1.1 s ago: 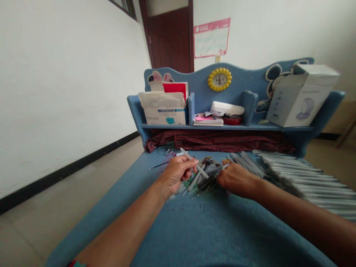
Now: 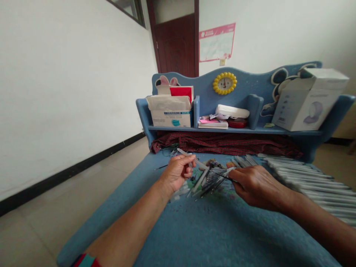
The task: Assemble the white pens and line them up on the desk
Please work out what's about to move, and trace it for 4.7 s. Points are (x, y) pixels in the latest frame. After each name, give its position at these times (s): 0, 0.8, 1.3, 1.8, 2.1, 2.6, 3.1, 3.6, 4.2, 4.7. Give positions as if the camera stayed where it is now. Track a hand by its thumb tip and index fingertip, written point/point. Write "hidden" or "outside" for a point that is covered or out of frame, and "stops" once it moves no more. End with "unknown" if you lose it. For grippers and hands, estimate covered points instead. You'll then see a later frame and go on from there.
white pen barrel: (193, 159) (199, 163) (188, 154) (203, 161) (203, 163) (205, 164) (206, 168) (213, 170) (212, 176) (214, 176)
thin black ink refill: (224, 177) (214, 169) (203, 155) hidden hidden hidden hidden hidden hidden hidden
left hand: (198, 158)/(193, 162) (200, 159)/(198, 163) (189, 152)/(189, 154) (199, 158)/(200, 160) (203, 160)/(205, 165) (204, 161)/(207, 166) (210, 166)/(211, 172) (197, 159)/(196, 160) (202, 163)/(201, 164) (204, 164)/(205, 173)
right hand: (237, 181)/(237, 186) (222, 171)/(224, 176) (225, 151)/(223, 154) (219, 151)/(220, 168) (212, 165)/(209, 167) (219, 167)/(213, 169) (212, 173)/(211, 174) (230, 178)/(226, 179) (227, 183)/(223, 186) (230, 181)/(225, 185)

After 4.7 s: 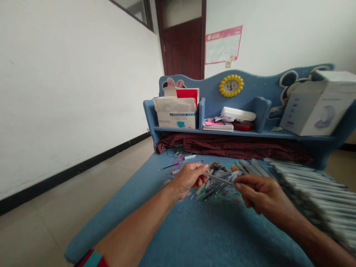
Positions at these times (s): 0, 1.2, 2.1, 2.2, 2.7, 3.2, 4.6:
white pen barrel: (219, 179) (219, 176) (207, 162) (207, 161) (208, 164) (214, 170) (215, 177)
small dark pen tip: hidden hidden hidden hidden hidden (232, 161) (230, 170)
left hand: (209, 166)/(210, 175) (210, 169)/(207, 172) (206, 169)/(208, 170) (206, 170)/(208, 170) (208, 172)/(208, 174) (214, 179)/(214, 179) (216, 185)/(216, 186)
right hand: (235, 184)/(230, 188) (235, 183)/(231, 188) (228, 163)/(225, 165) (228, 166)/(223, 165) (223, 167)/(222, 170) (234, 165)/(233, 161) (232, 172)/(230, 175)

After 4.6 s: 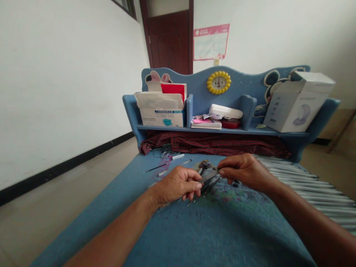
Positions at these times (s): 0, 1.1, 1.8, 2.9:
white pen barrel: (204, 179) (206, 178) (206, 179) (206, 169)
left hand: (204, 188)/(204, 189) (205, 187)/(207, 186) (205, 187)/(206, 186) (202, 177)/(204, 176)
right hand: (220, 173)/(218, 176) (219, 166)/(227, 180) (219, 165)/(225, 180) (216, 163)/(224, 173)

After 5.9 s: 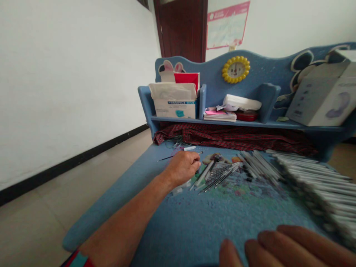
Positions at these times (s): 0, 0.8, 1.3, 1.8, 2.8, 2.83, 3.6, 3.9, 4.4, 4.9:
white pen barrel: (204, 174) (209, 166) (209, 165) (208, 162) (196, 155) (196, 154) (188, 149) (190, 150) (200, 158) (198, 158)
thin black ink refill: hidden hidden hidden hidden hidden hidden hidden (219, 179) (223, 180) (215, 172)
left hand: (200, 164)/(200, 167) (207, 172)/(204, 175) (204, 171)/(204, 175) (203, 169)/(203, 173) (200, 157)/(199, 159) (199, 157)/(199, 158) (191, 148)/(189, 150) (191, 149)/(191, 151) (199, 155)/(199, 155) (201, 155)/(201, 156)
right hand: outside (253, 164)/(251, 166) (249, 162)/(252, 164) (232, 162)/(229, 163) (219, 163)/(217, 166) (217, 164)/(216, 167) (199, 176)/(202, 181) (217, 177)/(215, 181) (221, 180)/(216, 183) (218, 176)/(213, 178)

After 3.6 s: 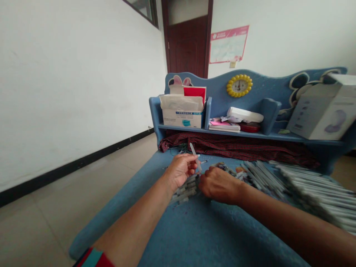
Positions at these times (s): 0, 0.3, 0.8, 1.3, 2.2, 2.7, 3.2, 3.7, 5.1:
white pen barrel: (196, 158) (198, 159) (207, 167) (206, 167) (210, 164) (210, 166) (216, 171) (216, 171) (213, 165)
thin black ink refill: hidden (229, 187) (234, 189) (225, 181) hidden hidden hidden hidden hidden
small black pen end plug: hidden hidden hidden hidden hidden (236, 179) (227, 178) (226, 179) (230, 177)
left hand: (199, 157)/(196, 159) (198, 158)/(199, 160) (206, 163)/(206, 164) (208, 164)/(209, 165) (208, 161)/(211, 162) (210, 163)/(213, 164) (215, 168)/(218, 168) (217, 169)/(218, 169) (217, 166)/(215, 166)
right hand: (206, 185)/(209, 190) (227, 186)/(225, 190) (232, 188)/(228, 192) (229, 185)/(224, 187) (259, 186)/(253, 185) (239, 184)/(236, 180) (229, 184)/(227, 182) (229, 186)/(226, 184) (232, 181)/(230, 182)

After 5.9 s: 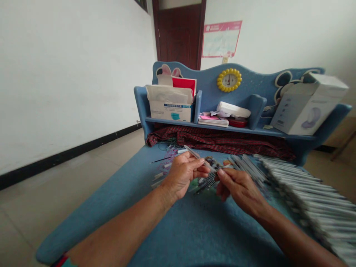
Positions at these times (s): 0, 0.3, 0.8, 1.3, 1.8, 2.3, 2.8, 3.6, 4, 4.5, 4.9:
white pen barrel: (200, 159) (200, 159) (201, 159) (202, 158) (204, 157) (205, 156) (205, 157) (193, 160) (187, 156) stops
small black pen end plug: (217, 172) (217, 173) (217, 174) (217, 174) (219, 175) (214, 176) (212, 179) (181, 179) (176, 175) (172, 174) hidden
left hand: (207, 160)/(203, 160) (206, 161)/(203, 160) (206, 161)/(203, 160) (208, 160)/(204, 160) (208, 160)/(204, 154) (207, 158)/(206, 159) (207, 155)/(207, 157) (199, 155)/(201, 158) (192, 150)/(195, 154) (189, 149)/(193, 153) (189, 151)/(192, 155)
right hand: (218, 174)/(217, 187) (218, 174)/(218, 188) (216, 176)/(217, 185) (217, 173)/(216, 184) (220, 174)/(217, 185) (216, 176)/(210, 188) (213, 178)/(209, 193) (224, 165)/(224, 170) (216, 164)/(216, 169) (207, 170)/(206, 172) (207, 170)/(207, 173)

